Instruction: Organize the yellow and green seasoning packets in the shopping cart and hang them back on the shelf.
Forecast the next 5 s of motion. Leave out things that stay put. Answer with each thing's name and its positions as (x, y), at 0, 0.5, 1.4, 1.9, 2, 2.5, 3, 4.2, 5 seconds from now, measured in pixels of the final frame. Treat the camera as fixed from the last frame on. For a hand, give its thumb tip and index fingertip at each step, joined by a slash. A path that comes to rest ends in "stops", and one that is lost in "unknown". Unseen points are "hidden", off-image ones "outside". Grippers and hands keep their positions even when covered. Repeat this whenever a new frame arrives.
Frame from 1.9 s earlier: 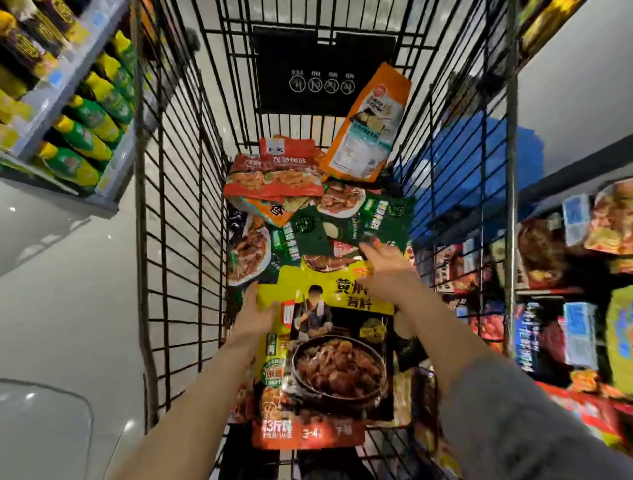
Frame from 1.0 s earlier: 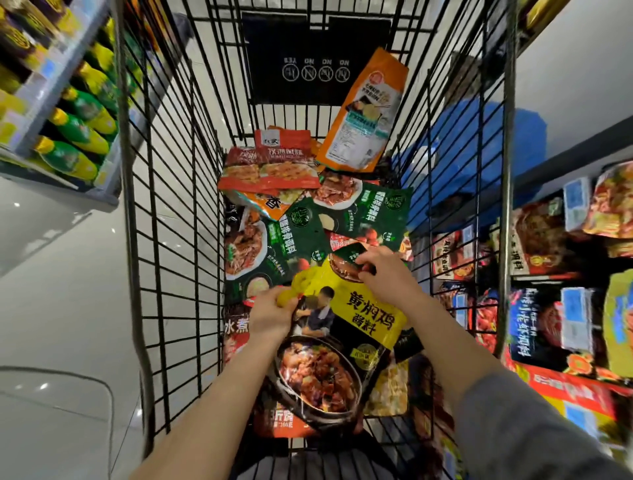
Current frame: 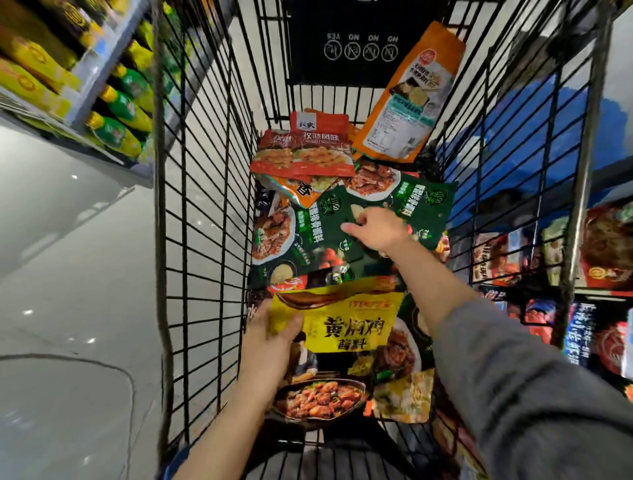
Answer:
yellow and black braised chicken sauce packet: (331, 351) (342, 359) (351, 400) (318, 377) (328, 360) (336, 351) (337, 336) (311, 388) (285, 399)
yellow and orange chicken sauce packet: (289, 287) hidden hidden hidden hidden (317, 291) (370, 257) (348, 346) hidden
green rib seasoning packet: (302, 233) (322, 238) (404, 253) (378, 290) (378, 279) (398, 278) (437, 281) (422, 321) (439, 339)
left hand: (306, 313)/(291, 299) (304, 318)/(299, 312) (325, 378)/(316, 368) (290, 353)/(285, 344) (298, 340)/(294, 330) (305, 273)/(295, 265) (341, 237)/(364, 212) (290, 328)/(290, 331) (277, 349)/(294, 335)
right hand: (343, 227)/(359, 226) (377, 221)/(381, 220) (436, 207)/(418, 203) (395, 243)/(382, 235) (389, 247)/(377, 234) (409, 242)/(400, 226) (450, 242)/(441, 232) (462, 296)/(460, 288) (495, 309)/(501, 306)

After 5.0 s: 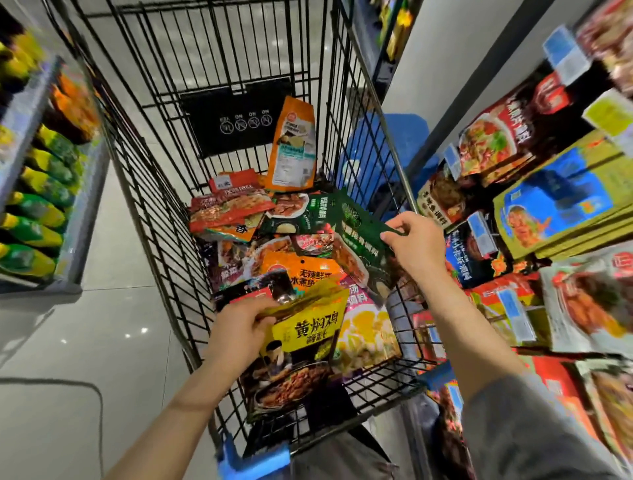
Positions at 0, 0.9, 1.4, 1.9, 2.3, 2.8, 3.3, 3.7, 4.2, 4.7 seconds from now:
yellow and black braised chicken sauce packet: (292, 348) (373, 394) outside (233, 440) (218, 357) (394, 395) outside outside outside outside
green rib seasoning packet: (358, 245) hidden hidden hidden hidden hidden hidden hidden outside outside
left hand: (272, 318)/(280, 303) (373, 254)/(484, 285) unknown

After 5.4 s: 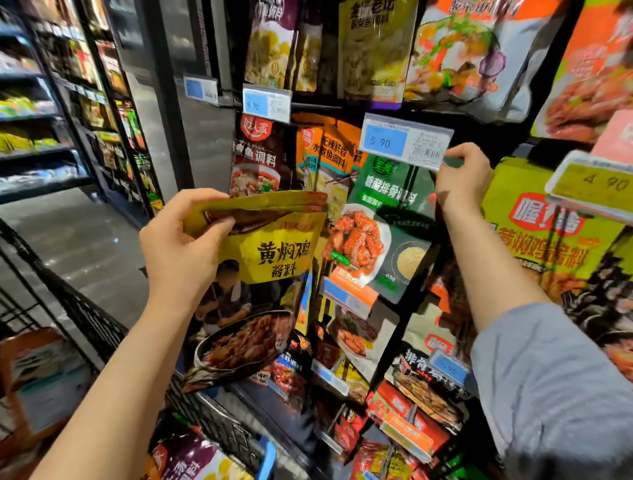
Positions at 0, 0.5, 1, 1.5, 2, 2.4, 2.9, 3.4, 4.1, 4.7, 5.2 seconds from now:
yellow and black braised chicken sauce packet: (255, 287) (258, 299) (262, 307) (363, 259) outside outside outside outside outside outside outside
yellow and orange chicken sauce packet: (282, 200) (271, 195) (227, 189) (429, 42) hidden hidden outside outside outside outside outside
left hand: (231, 216)/(230, 196) (222, 222)/(202, 195) (175, 224)/(183, 216) (248, 69)/(288, 88) outside outside outside outside/(626, 350) outside outside outside
right hand: (438, 160)/(440, 153) (324, 250)/(332, 227) (328, 228)/(341, 221) (474, 157)/(513, 164) outside outside outside outside outside outside outside

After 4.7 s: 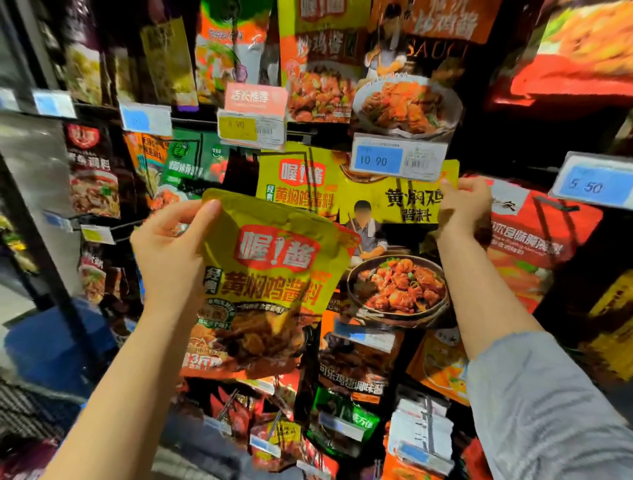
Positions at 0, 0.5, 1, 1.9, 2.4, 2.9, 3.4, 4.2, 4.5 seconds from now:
yellow and black braised chicken sauce packet: (396, 238) (391, 236) (382, 214) (382, 214) (382, 214) (382, 214) (367, 217) (352, 213) hidden
yellow and orange chicken sauce packet: (265, 287) (284, 277) (249, 263) (223, 204) (228, 210) (227, 199) (273, 195) stops
left hand: (215, 200)/(224, 205) (233, 196)/(240, 198) (207, 184)/(212, 185) (213, 141)/(211, 142) (222, 163)/(207, 147) (276, 227)/(260, 184) (314, 237)/(302, 192) (208, 285)/(208, 283) outside
right hand: (445, 176)/(453, 181) (422, 217)/(439, 201) (321, 214)/(322, 214) (290, 156)/(300, 169) (300, 160)/(308, 177) (304, 184)/(314, 163) (346, 259)/(361, 212) (241, 266)/(244, 247) (29, 381)/(33, 375)

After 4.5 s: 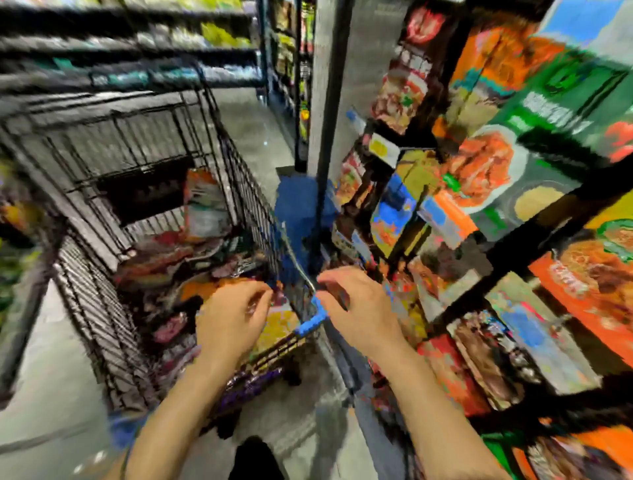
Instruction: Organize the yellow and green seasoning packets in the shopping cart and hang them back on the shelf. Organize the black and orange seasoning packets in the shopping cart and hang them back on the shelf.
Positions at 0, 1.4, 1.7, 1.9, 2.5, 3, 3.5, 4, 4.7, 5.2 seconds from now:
black and red boiled fish seasoning packet: hidden (183, 349) (184, 313) (186, 294) (159, 282) (156, 280) (151, 276) (141, 256) (154, 286) (155, 291)
orange boiled fish seasoning packet: hidden (213, 285) (213, 285) (213, 285) (213, 285) (209, 326) (224, 293) (232, 294) stops
purple pickled fish seasoning packet: hidden (241, 302) (241, 302) (241, 302) (241, 302) (241, 302) (241, 302) (241, 302) (241, 302) (254, 299)
left hand: (270, 293)/(269, 295) (99, 277)/(72, 251) (100, 283)/(88, 249) (102, 279)/(94, 254) (124, 284)/(129, 294) (113, 287)/(114, 289) (95, 276)/(98, 276) (108, 264)/(114, 259) (109, 277)/(112, 280) (114, 278)/(120, 279)
right hand: (317, 292)/(316, 281) (178, 302)/(177, 297) (204, 269)/(201, 267) (207, 246)/(205, 244) (182, 265)/(181, 259) (225, 281)/(228, 283) (249, 271)/(248, 276) (242, 258)/(235, 261) (248, 258)/(238, 256) (248, 266)/(250, 268)

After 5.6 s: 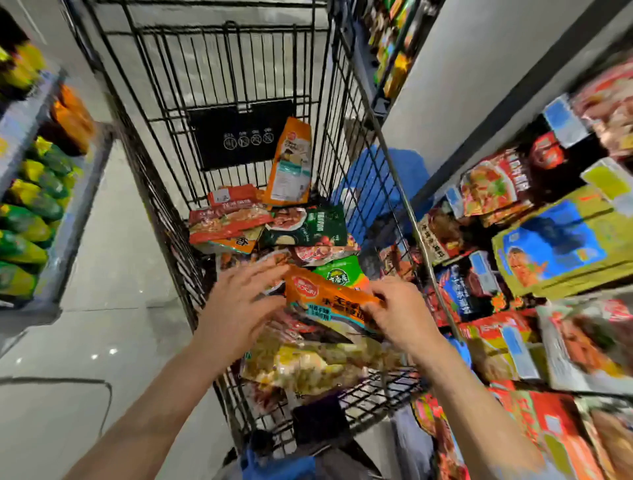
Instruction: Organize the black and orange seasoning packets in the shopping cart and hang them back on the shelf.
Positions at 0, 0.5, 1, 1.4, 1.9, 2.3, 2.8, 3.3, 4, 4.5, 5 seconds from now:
black and red boiled fish seasoning packet: (292, 327) (364, 365) outside outside hidden hidden outside hidden outside outside outside
orange boiled fish seasoning packet: (331, 312) (516, 477) outside hidden hidden hidden hidden hidden hidden hidden hidden
left hand: (276, 307)/(282, 302) (375, 261)/(386, 248) outside unknown
right hand: (364, 304)/(361, 304) (505, 336)/(537, 347) unknown

